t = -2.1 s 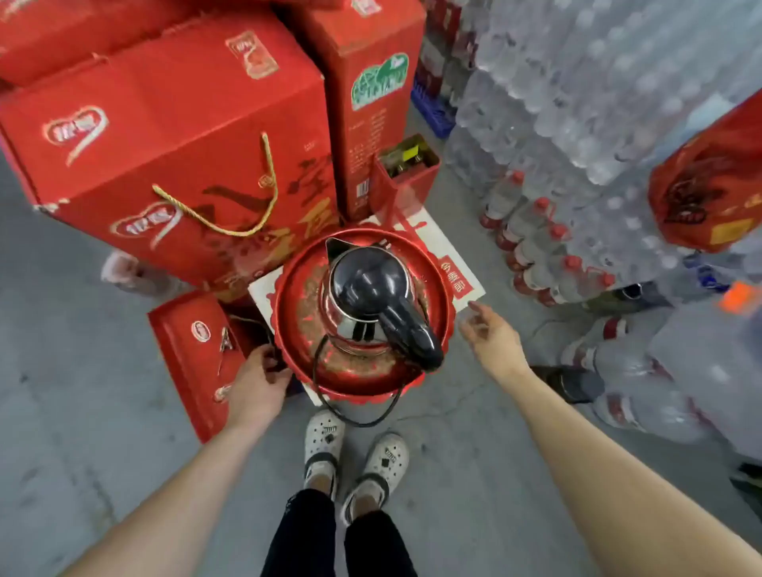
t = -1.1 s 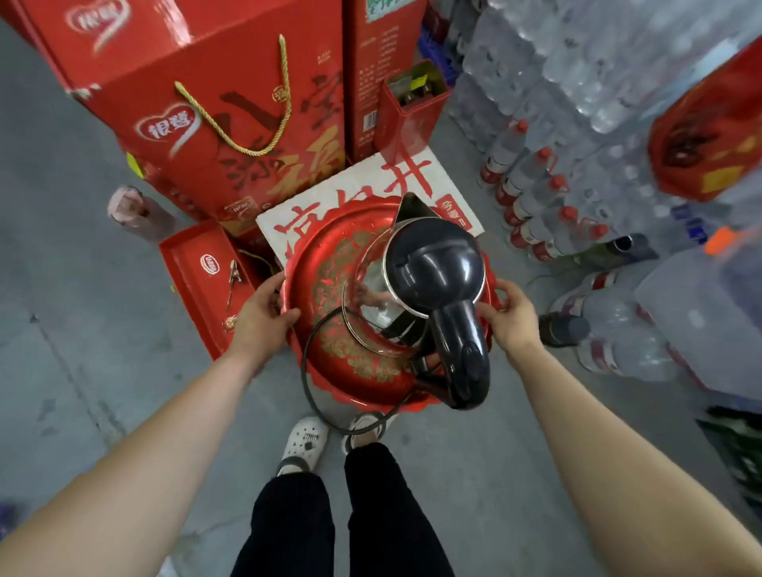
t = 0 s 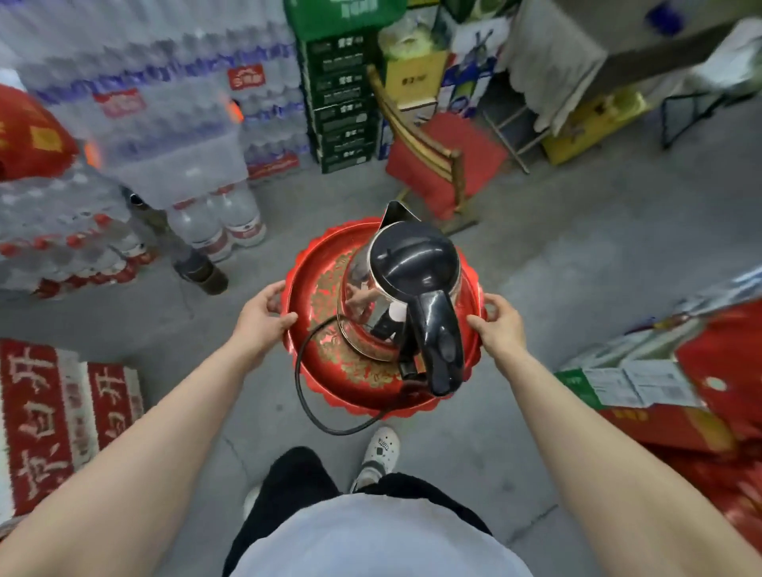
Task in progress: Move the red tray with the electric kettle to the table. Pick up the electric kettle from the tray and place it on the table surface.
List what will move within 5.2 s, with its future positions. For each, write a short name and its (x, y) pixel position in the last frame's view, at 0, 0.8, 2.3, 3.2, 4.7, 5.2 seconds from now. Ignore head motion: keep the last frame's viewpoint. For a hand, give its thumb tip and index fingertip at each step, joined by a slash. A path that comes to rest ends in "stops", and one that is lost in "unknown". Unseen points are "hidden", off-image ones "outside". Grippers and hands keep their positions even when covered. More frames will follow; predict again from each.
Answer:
red round tray: (381, 319) (642, 167) outside outside stops
steel electric kettle with black handle: (402, 283) (680, 139) outside outside outside outside
left hand: (293, 318)/(288, 283) (576, 136)/(575, 116) outside outside outside outside
right hand: (470, 316)/(477, 298) (714, 200)/(726, 198) outside outside outside outside

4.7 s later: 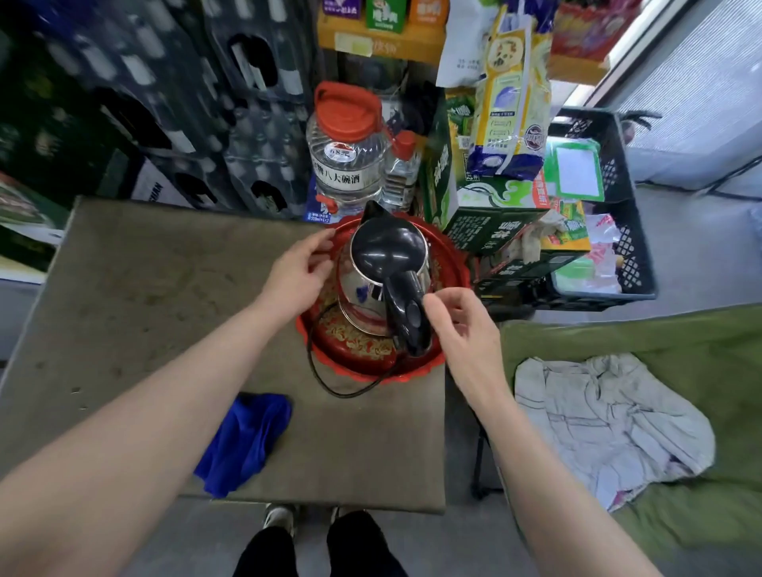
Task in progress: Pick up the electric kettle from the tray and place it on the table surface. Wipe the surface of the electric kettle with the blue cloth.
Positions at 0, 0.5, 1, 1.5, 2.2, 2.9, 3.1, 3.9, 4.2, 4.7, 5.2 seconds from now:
steel electric kettle with black handle: (383, 271) (378, 262) (145, 282) (56, 413) (66, 429) (3, 459) (3, 459) outside hidden hidden hidden
blue cloth: (243, 440) (243, 440) (243, 440) (243, 440) (233, 452) outside (1, 575) outside outside outside outside
left hand: (323, 271)/(332, 233) (343, 284)/(340, 212) (125, 323)/(117, 218) (32, 450)/(44, 345) (53, 468)/(37, 367) outside/(40, 532) outside/(14, 546) outside outside outside unknown
right hand: (425, 300)/(430, 301) (418, 311)/(428, 285) (214, 337)/(213, 296) (145, 470)/(130, 430) (239, 438)/(272, 424) outside/(83, 556) outside/(6, 553) outside unknown

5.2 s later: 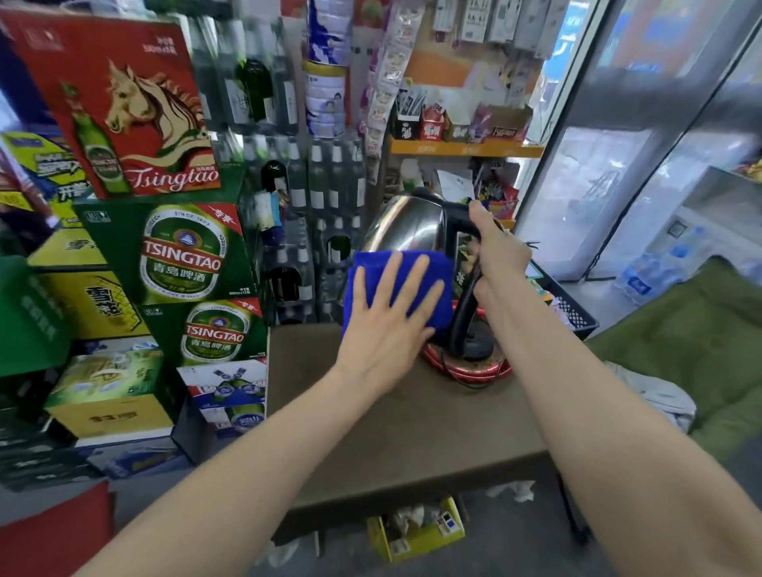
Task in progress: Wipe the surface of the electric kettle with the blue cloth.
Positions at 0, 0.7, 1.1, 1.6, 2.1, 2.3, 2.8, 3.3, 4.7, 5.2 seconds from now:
steel electric kettle with black handle: (411, 262) (397, 291) (391, 302) (388, 300) (375, 303) (373, 298) (391, 279) (395, 288) (404, 364) (406, 375)
blue cloth: (399, 292) (373, 226) (375, 240) (366, 263) (358, 249) (343, 255) (367, 242) (361, 250) (404, 402) (482, 378)
left hand: (426, 329)/(426, 284) (380, 231)/(366, 203) (389, 252)/(375, 220) (401, 275)/(388, 237) (373, 257)/(361, 227) (341, 250)/(331, 236) (380, 253)/(367, 221) (379, 251)/(355, 220) (400, 378)/(399, 373) (438, 403)/(391, 384)
right hand: (468, 207)/(472, 229) (441, 213)/(445, 236) (428, 226)/(429, 248) (422, 229)/(423, 246) (405, 229)/(405, 247) (414, 226)/(415, 244) (425, 213)/(430, 236) (403, 228)/(410, 230) (414, 371)/(401, 377) (475, 355)/(481, 345)

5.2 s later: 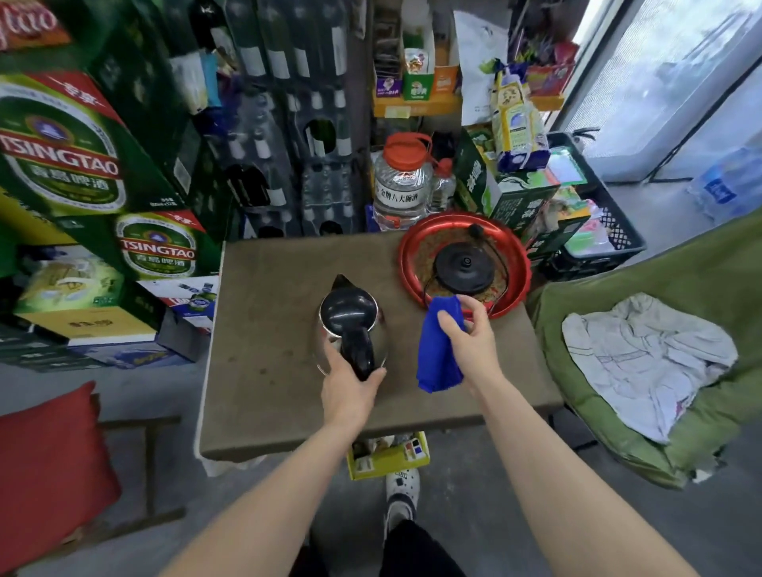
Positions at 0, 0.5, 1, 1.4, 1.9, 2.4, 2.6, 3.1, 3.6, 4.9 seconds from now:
steel electric kettle with black handle: (350, 327) (331, 305) (300, 195) (295, 176) (293, 153) (291, 139) (298, 143) (279, 142) (299, 159) (314, 150)
blue cloth: (441, 345) (346, 292) (281, 147) (289, 106) (312, 121) (311, 96) (292, 34) (327, 94) (299, 81) (332, 94)
left hand: (383, 367)/(332, 337) (307, 272)/(290, 265) (234, 135)/(237, 148) (217, 96)/(225, 107) (208, 71)/(205, 64) (202, 61)/(197, 44) (199, 64)/(199, 51) (176, 93)/(188, 105) (189, 99)/(195, 78) (235, 73)/(235, 58)
right hand: (440, 312)/(450, 299) (338, 286)/(338, 256) (263, 175)/(255, 121) (272, 130)/(274, 67) (309, 118)/(301, 59) (305, 109)/(280, 61) (283, 73)/(264, 28) (291, 109)/(284, 65) (290, 56)/(283, 32) (298, 112)/(287, 54)

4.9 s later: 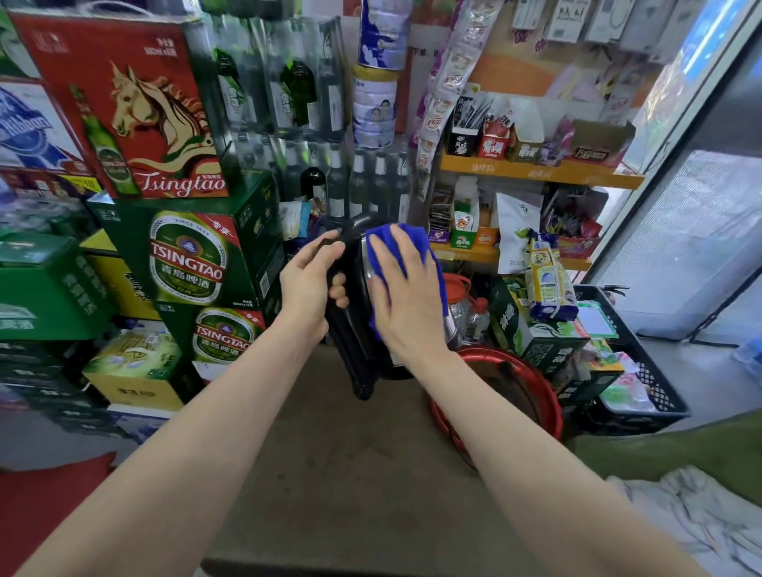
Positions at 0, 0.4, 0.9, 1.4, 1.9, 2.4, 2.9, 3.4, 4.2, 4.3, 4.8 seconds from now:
steel electric kettle with black handle: (381, 297) (392, 298) (390, 308) (379, 310) (382, 329) (377, 379) (402, 372) (444, 414) (419, 462) (422, 469) (438, 466)
blue cloth: (402, 264) (451, 294) (409, 272) (406, 324) (408, 356) (420, 477) (410, 496) (410, 496) (378, 544) (376, 527) (515, 473)
left hand: (342, 247)/(343, 235) (320, 248)/(329, 234) (348, 262)/(344, 247) (351, 272)/(342, 256) (375, 309)/(367, 288) (372, 374)/(355, 346) (410, 389)/(389, 364) (383, 451)/(371, 432) (374, 544)/(369, 534) (372, 528)/(362, 510) (470, 461)/(423, 426)
right hand: (377, 274)/(377, 238) (437, 265)/(428, 276) (412, 257)/(412, 237) (399, 328)/(409, 291) (413, 352)/(431, 323) (423, 440)/(423, 434) (395, 434)/(413, 399) (475, 433)/(479, 405) (456, 501)/(456, 468) (455, 517)/(458, 479) (521, 451)/(519, 430)

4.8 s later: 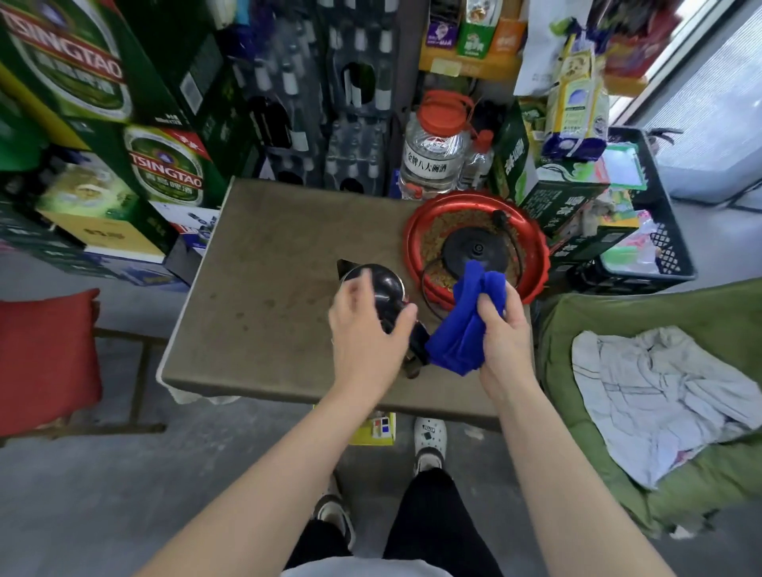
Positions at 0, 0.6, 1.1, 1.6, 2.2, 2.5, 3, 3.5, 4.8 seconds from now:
steel electric kettle with black handle: (376, 307) (380, 295) (381, 286) (376, 292) (359, 292) (355, 288) (306, 314) (286, 318) (296, 315)
blue cloth: (468, 319) (410, 324) (412, 304) (411, 311) (395, 282) (393, 270) (349, 289) (305, 293) (305, 298)
left hand: (412, 303)/(365, 265) (403, 303)/(348, 261) (409, 299)/(353, 248) (387, 321)/(367, 253) (369, 319)/(346, 254) (353, 307)/(334, 236) (304, 347)/(266, 280) (304, 342)/(257, 285) (313, 324)/(250, 286)
right hand: (480, 296)/(484, 275) (404, 298)/(399, 296) (406, 277)/(398, 281) (402, 283)/(399, 296) (389, 258)/(378, 253) (386, 248)/(374, 240) (344, 268)/(336, 264) (296, 271)/(286, 267) (314, 297)/(299, 272)

